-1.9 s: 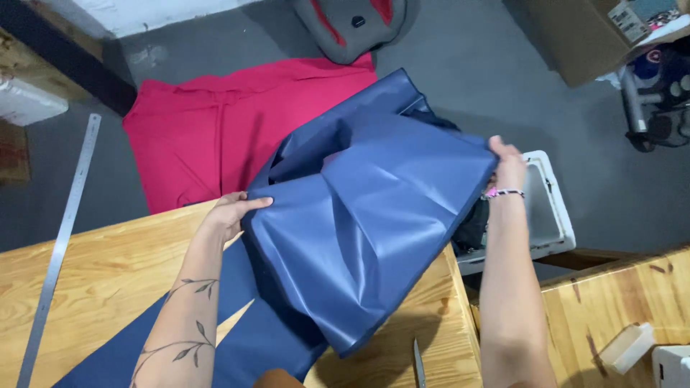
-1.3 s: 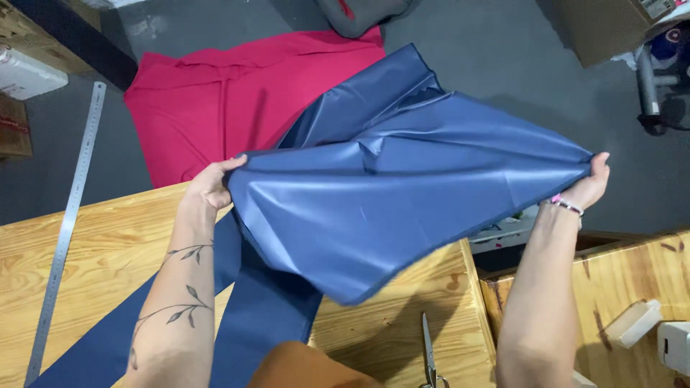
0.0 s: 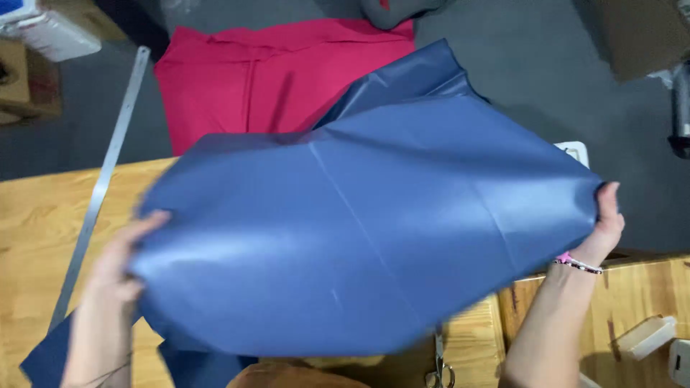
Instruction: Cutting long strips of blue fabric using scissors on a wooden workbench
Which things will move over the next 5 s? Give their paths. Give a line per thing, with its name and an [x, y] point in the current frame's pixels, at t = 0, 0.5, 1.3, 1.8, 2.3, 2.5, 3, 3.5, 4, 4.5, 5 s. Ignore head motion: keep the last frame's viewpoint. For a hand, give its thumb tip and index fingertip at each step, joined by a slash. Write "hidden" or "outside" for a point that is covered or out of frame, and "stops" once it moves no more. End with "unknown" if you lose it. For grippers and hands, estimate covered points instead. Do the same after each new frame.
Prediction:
blue fabric sheet with cut strips: [356, 232] [341, 230] [351, 226] [327, 220] [343, 241] [351, 232] [288, 277] [290, 290] [278, 326] [258, 358] [182, 379]
left hand: [164, 220]/[170, 211] [190, 185]/[226, 190] [172, 159]/[194, 157] [140, 188]/[145, 195] [199, 212]/[184, 208] [190, 265]/[173, 254] outside outside outside outside outside
right hand: [609, 182]/[588, 182] [543, 202]/[533, 210] [554, 217]/[540, 207] [534, 211]/[541, 223] [523, 208]/[531, 237] [526, 215]/[539, 235] [334, 324]/[337, 333] [298, 371]/[331, 350] outside outside outside/[256, 373]

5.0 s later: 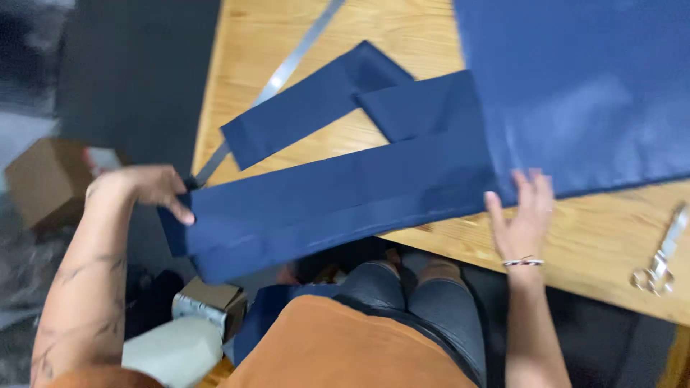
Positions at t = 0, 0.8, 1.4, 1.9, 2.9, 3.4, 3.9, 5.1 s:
blue fabric sheet with cut strips: [496, 124] [501, 114] [519, 122] [513, 121] [491, 114] [472, 114] [461, 106] [478, 126]
metal scissors: [663, 254] [663, 254] [663, 254] [663, 254] [645, 259] [520, 224] [415, 173] [416, 170]
left hand: [189, 226]/[166, 205] [315, 117]/[289, 80] [208, 98]/[198, 87] [326, 109]/[319, 68] [395, 78]/[385, 62] [334, 95]/[324, 89] [243, 120]/[244, 110] [164, 120]/[156, 100]
right hand: [492, 195]/[516, 172] [508, 187]/[525, 177] [520, 190]/[526, 178] [516, 191]/[527, 176] [631, 284]/[644, 286] [487, 213]/[487, 220] [387, 175]/[392, 190] [389, 178]/[395, 193]

